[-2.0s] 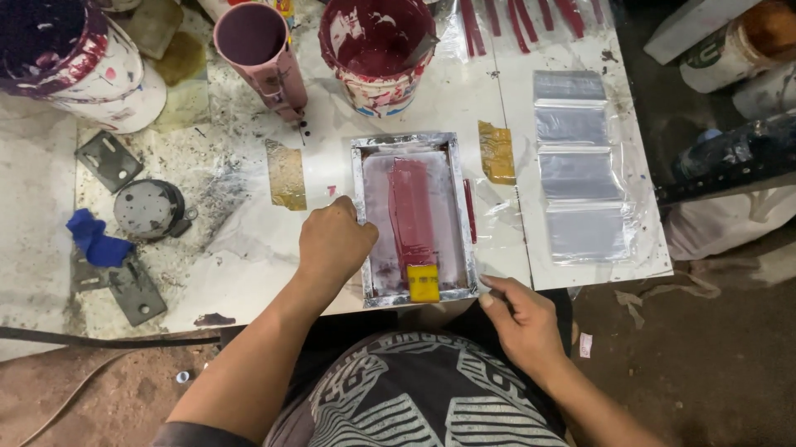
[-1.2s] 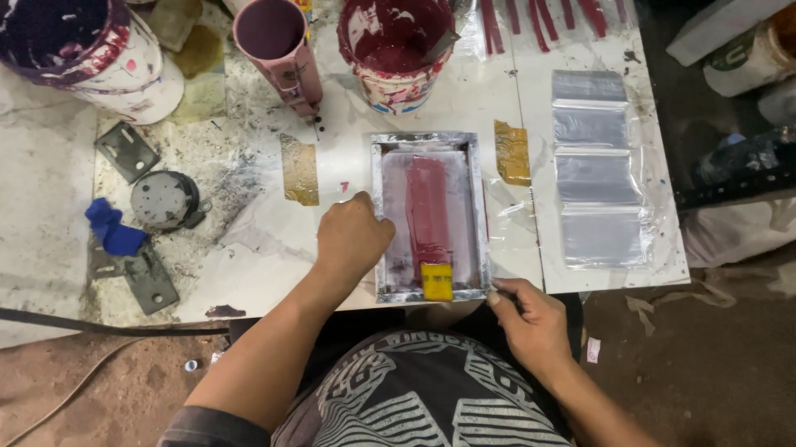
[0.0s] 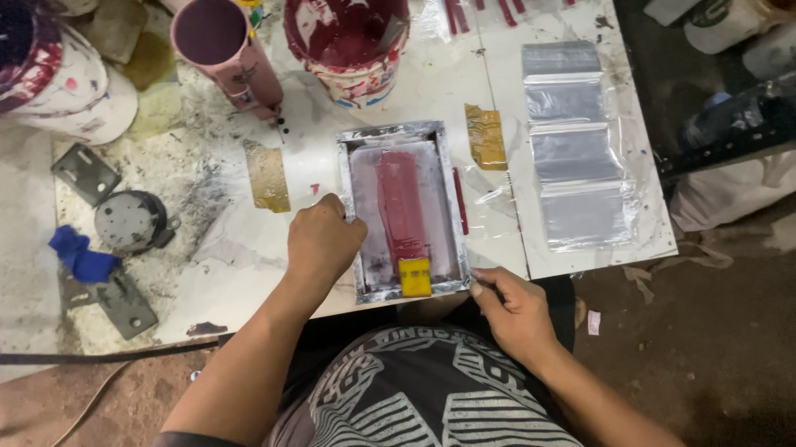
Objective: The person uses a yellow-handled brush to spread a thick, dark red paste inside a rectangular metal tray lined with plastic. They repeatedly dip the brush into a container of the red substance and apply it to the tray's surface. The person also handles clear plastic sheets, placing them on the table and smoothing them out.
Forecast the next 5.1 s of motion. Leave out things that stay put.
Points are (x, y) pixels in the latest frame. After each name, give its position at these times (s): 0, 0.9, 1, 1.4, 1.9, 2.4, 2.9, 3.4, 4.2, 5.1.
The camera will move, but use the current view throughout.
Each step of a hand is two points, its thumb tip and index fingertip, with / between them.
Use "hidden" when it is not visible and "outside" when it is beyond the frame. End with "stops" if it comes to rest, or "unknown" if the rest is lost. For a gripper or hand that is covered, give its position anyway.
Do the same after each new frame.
small yellow squeegee: (414, 277) (414, 277) (414, 277) (414, 277) (414, 277) (414, 277) (414, 277) (414, 277) (410, 274) (406, 259)
left hand: (353, 228)/(341, 225) (348, 227)/(337, 224) (348, 228)/(337, 224) (351, 228)/(339, 224) (356, 226)/(340, 222) (347, 230)/(325, 231) (364, 255)/(357, 234) (369, 254)/(361, 233) (375, 301)/(354, 230) (364, 300)/(348, 237)
right hand: (476, 281)/(470, 275) (475, 279)/(469, 272) (475, 279)/(469, 272) (475, 279)/(469, 274) (468, 279)/(470, 273) (467, 282)/(471, 264) (463, 283)/(466, 262) (464, 279)/(464, 257) (419, 299)/(417, 280) (418, 259)/(422, 257)

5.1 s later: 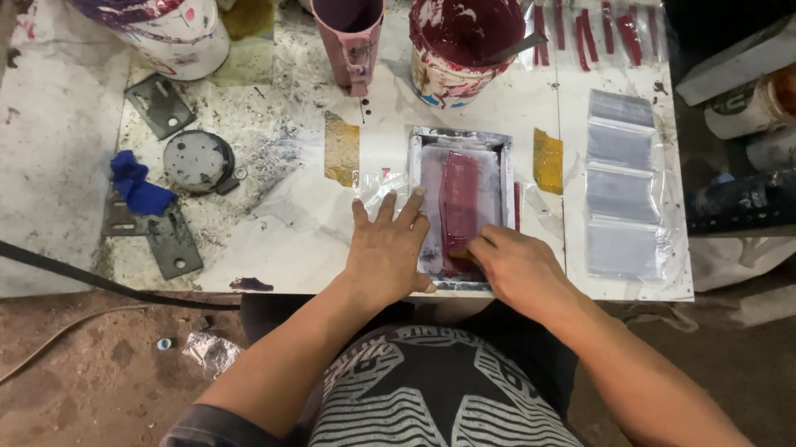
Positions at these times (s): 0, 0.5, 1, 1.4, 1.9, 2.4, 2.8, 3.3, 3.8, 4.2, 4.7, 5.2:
small yellow squeegee: (463, 255) (464, 231) (472, 232) (468, 158) (457, 162) (455, 197) (459, 238) (457, 158) (461, 238) (461, 174) (457, 173) (459, 222)
right hand: (479, 256)/(481, 255) (476, 237)/(482, 239) (485, 232)/(480, 222) (483, 163)/(482, 151) (463, 163)/(467, 166) (465, 205)/(465, 205) (477, 246)/(476, 245) (466, 160)/(469, 156) (472, 252)/(471, 249) (471, 178)/(474, 174) (462, 179)/(470, 185) (471, 226)/(475, 225)

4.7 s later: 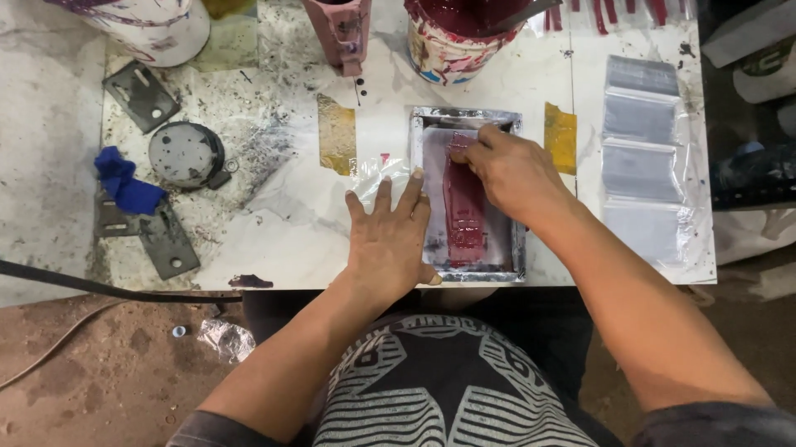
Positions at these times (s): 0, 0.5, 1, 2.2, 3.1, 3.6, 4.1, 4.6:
small yellow squeegee: (461, 156) (465, 209) (461, 154) (461, 156) (466, 163) (463, 187) (467, 228) (468, 179)
right hand: (467, 163)/(476, 169) (479, 213)/(483, 211) (470, 160)/(476, 161) (469, 163)/(476, 165) (477, 167)/(479, 160) (474, 198)/(479, 199) (480, 246)/(478, 242) (481, 184)/(484, 183)

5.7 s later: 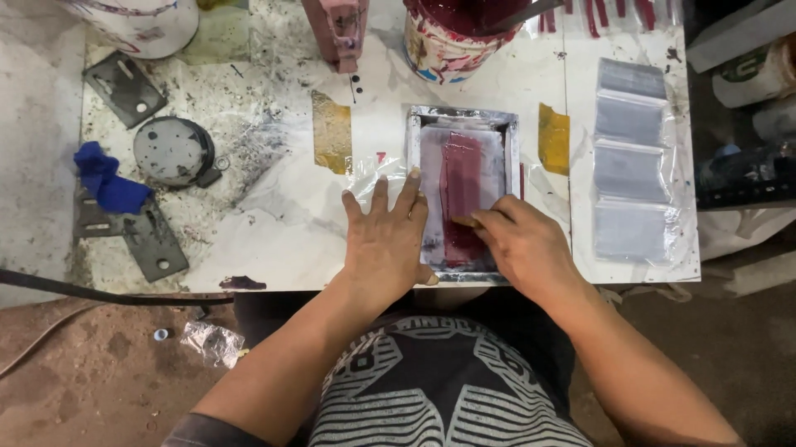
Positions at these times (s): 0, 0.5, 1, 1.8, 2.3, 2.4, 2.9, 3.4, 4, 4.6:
small yellow squeegee: (466, 221) (464, 259) (471, 169) (461, 255) (461, 263) stops
left hand: (430, 278)/(418, 202) (428, 279)/(418, 202) (429, 278)/(419, 201) (430, 279)/(418, 201) (431, 278)/(419, 201) (431, 278)/(419, 201) (429, 277)/(421, 199) (432, 241)/(421, 203) (424, 205)/(412, 193) (418, 206)/(401, 210)
right hand: (478, 232)/(474, 220) (477, 268)/(474, 261) (484, 175)/(487, 167) (477, 269)/(475, 268) (465, 282)/(464, 266) (465, 289)/(466, 264) (721, 248)/(678, 270) (586, 222)/(592, 207) (571, 235)/(560, 218) (570, 233)/(559, 219)

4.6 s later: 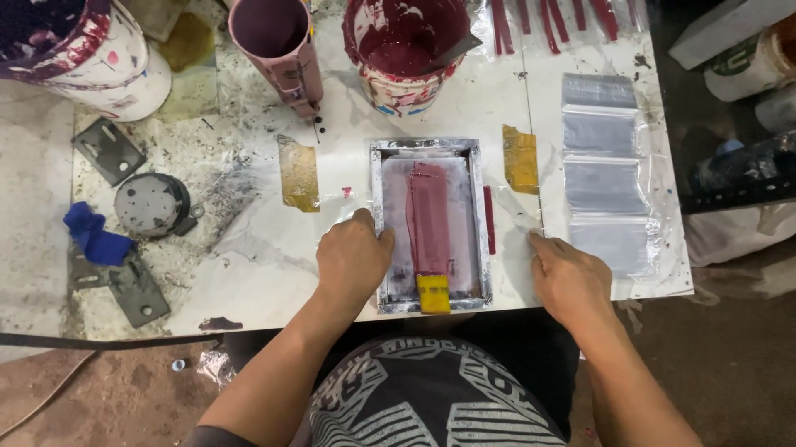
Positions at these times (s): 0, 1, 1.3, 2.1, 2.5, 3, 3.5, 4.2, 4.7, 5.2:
rectangular metal screen-printing frame: (429, 225) (430, 222) (416, 213) (351, 235) (359, 237) (360, 236) (358, 236) (359, 233) stops
small yellow squeegee: (433, 293) (427, 297) (418, 292) (353, 307) (359, 308) (360, 307) (359, 307) (364, 302) stops
left hand: (383, 237)/(368, 242) (379, 235)/(366, 241) (366, 231)/(353, 234) (301, 247)/(284, 250) (304, 247)/(292, 252) (307, 247)/(297, 253) (311, 244)/(295, 255) (310, 240)/(294, 256) (310, 237)/(295, 253) (310, 234)/(292, 237)

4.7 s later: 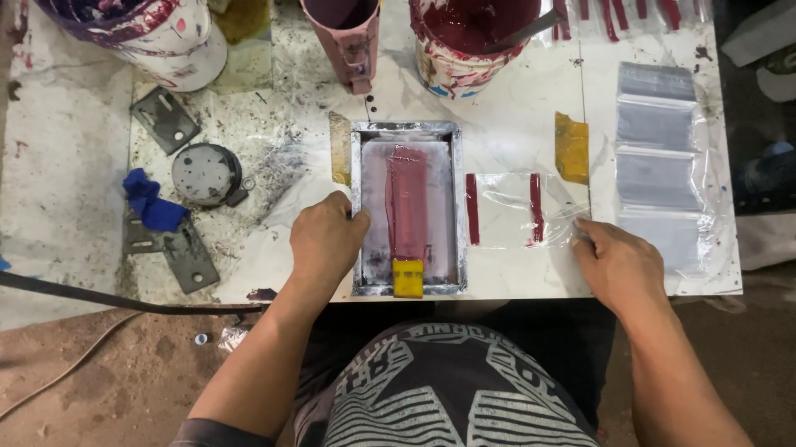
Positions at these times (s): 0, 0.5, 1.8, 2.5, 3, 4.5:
small yellow squeegee: (408, 278) (408, 278) (411, 240) (403, 162) (399, 190) (404, 249)
left hand: (359, 213)/(344, 228) (363, 208)/(340, 212) (368, 289)/(355, 219) stops
right hand: (583, 239)/(580, 221) (581, 236)/(580, 218) (422, 248)/(422, 241) (415, 170)/(415, 166) (409, 198)/(416, 202) (423, 256)/(422, 250)

